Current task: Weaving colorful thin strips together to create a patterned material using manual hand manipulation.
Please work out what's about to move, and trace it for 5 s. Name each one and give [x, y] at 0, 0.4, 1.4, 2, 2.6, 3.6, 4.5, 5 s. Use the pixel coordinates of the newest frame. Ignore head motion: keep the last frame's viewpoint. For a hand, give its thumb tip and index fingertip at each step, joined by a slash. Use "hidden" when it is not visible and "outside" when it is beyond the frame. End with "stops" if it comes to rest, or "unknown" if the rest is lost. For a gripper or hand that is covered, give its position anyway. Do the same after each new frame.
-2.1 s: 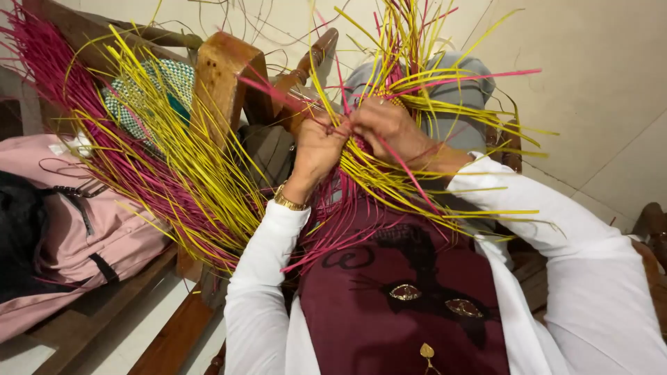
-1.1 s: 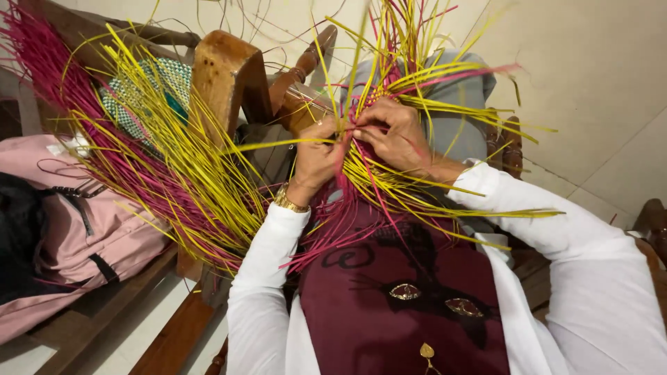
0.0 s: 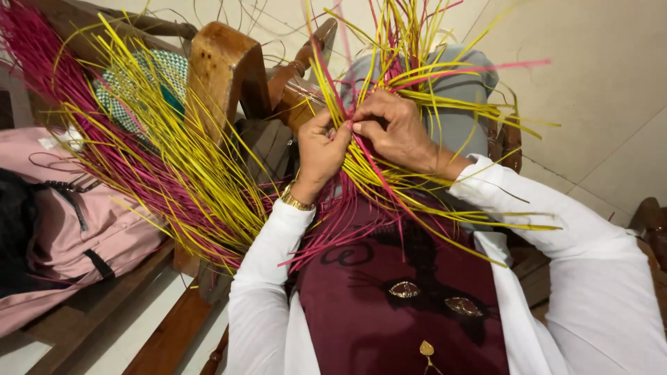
left hand: [346, 125]/[350, 110] [352, 129]/[356, 117] [332, 132]/[335, 132] [327, 138]/[337, 136] [335, 122]/[338, 125] [342, 124]/[346, 125] [352, 127]/[350, 125] [346, 124]/[349, 123]
right hand: [354, 125]/[355, 123] [354, 126]/[355, 121] [349, 126]/[345, 112] [337, 140]/[330, 137] [338, 115]/[340, 112] [350, 128]/[342, 134] [345, 106]/[344, 107] [349, 119]/[349, 113]

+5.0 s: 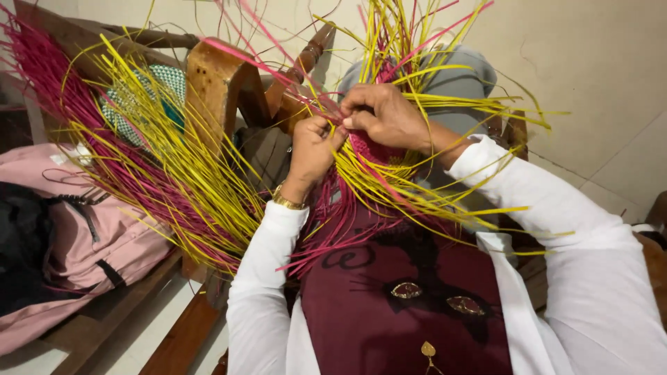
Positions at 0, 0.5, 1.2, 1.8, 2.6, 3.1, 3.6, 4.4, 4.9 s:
left hand: [344, 130]/[346, 128] [346, 128]/[349, 125] [349, 133]/[353, 133] [340, 125]/[344, 127] [350, 146]/[349, 155] [358, 148]/[336, 117] [357, 142]/[363, 143] [339, 137]/[296, 120] [365, 137]/[351, 140]
right hand: [345, 124]/[345, 119] [360, 117]/[355, 118] [355, 119]/[351, 115] [354, 169]/[355, 176] [360, 183]/[368, 173] [360, 181]/[365, 175] [361, 187]/[363, 188] [373, 175]/[374, 180] [371, 169]/[365, 175]

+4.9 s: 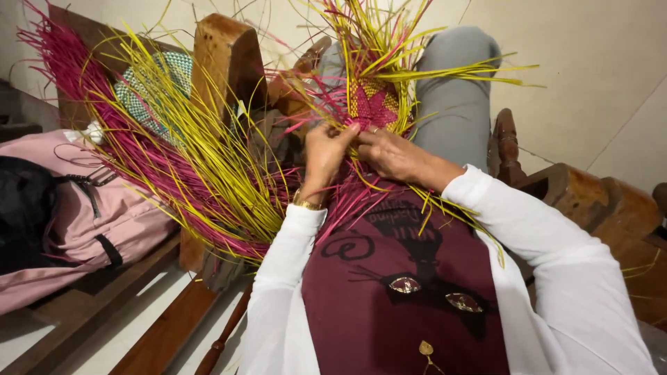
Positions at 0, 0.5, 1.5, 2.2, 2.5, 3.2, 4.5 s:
pink and yellow woven piece with loose strips: [372, 108] [362, 109] [360, 120] [366, 111] [361, 108] [361, 102] [363, 112]
left hand: [361, 125]/[347, 129] [347, 129]/[342, 127] [328, 128]/[331, 131] [347, 120]/[346, 133] [338, 119]/[336, 133] [332, 114]/[314, 106] [261, 182]/[253, 172]
right hand: [366, 154]/[361, 162] [357, 148]/[352, 139] [354, 133]/[355, 128] [358, 169]/[361, 157] [354, 158]/[354, 149] [359, 159]/[361, 145] [243, 168]/[251, 169]

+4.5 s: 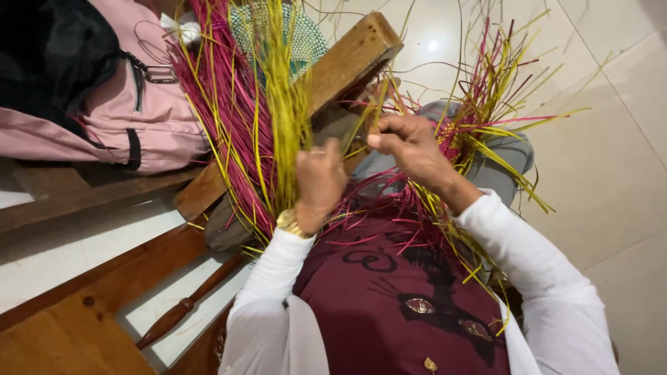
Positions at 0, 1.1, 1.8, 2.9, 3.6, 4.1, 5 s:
single long yellow strip: [356, 150] [468, 149] [455, 181] [499, 137] [455, 154] [483, 115] [461, 136]
left hand: [335, 162]/[337, 150] [446, 172]/[460, 156] [437, 182]/[439, 190] [378, 179]/[387, 181] [437, 193]/[444, 197] [436, 102]/[445, 93] [453, 105]/[455, 109]
right hand: [369, 140]/[373, 145] [474, 158]/[474, 152] [477, 175]/[476, 167] unknown

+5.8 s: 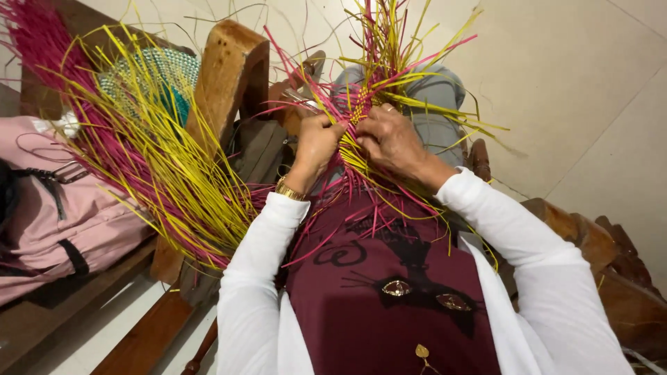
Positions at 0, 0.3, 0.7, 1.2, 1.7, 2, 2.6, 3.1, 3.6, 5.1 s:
left hand: [348, 125]/[348, 125] [344, 125]/[348, 123] [346, 125]/[347, 134] [345, 126]/[345, 132] [338, 122]/[344, 133] [341, 125]/[338, 136] [337, 114]/[332, 128] [339, 123]/[339, 131] [342, 121]/[342, 129] [338, 125]/[338, 129]
right hand: [357, 140]/[355, 132] [360, 139]/[363, 135] [365, 136]/[363, 140] [353, 120]/[350, 110] [353, 136]/[357, 141] [350, 138]/[349, 139] [347, 133]/[338, 130] [402, 89]/[400, 89] [349, 132]/[340, 124] [351, 133]/[347, 129]

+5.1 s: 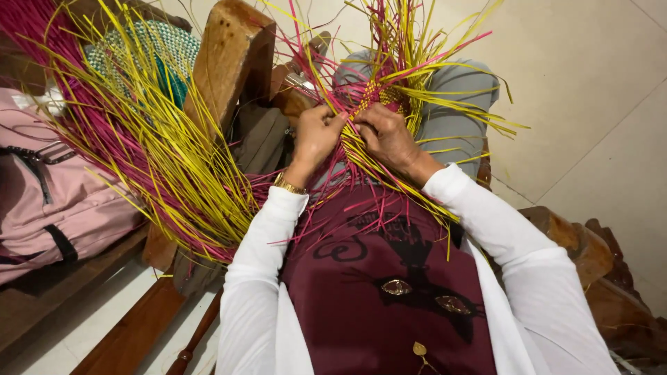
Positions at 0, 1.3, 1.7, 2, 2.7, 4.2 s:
pink and yellow woven piece with loose strips: [373, 112] [363, 110] [360, 109] [353, 99] [353, 94] [367, 98]
left hand: [343, 117]/[343, 121] [341, 115]/[344, 115] [338, 118]/[340, 119] [335, 109]/[338, 113] [336, 102]/[338, 101] [342, 108]/[344, 113]
right hand: [357, 126]/[353, 122] [344, 135]/[338, 132] [344, 135]/[339, 129] [348, 120]/[346, 121] [349, 111]/[350, 119] [353, 118]/[348, 118]

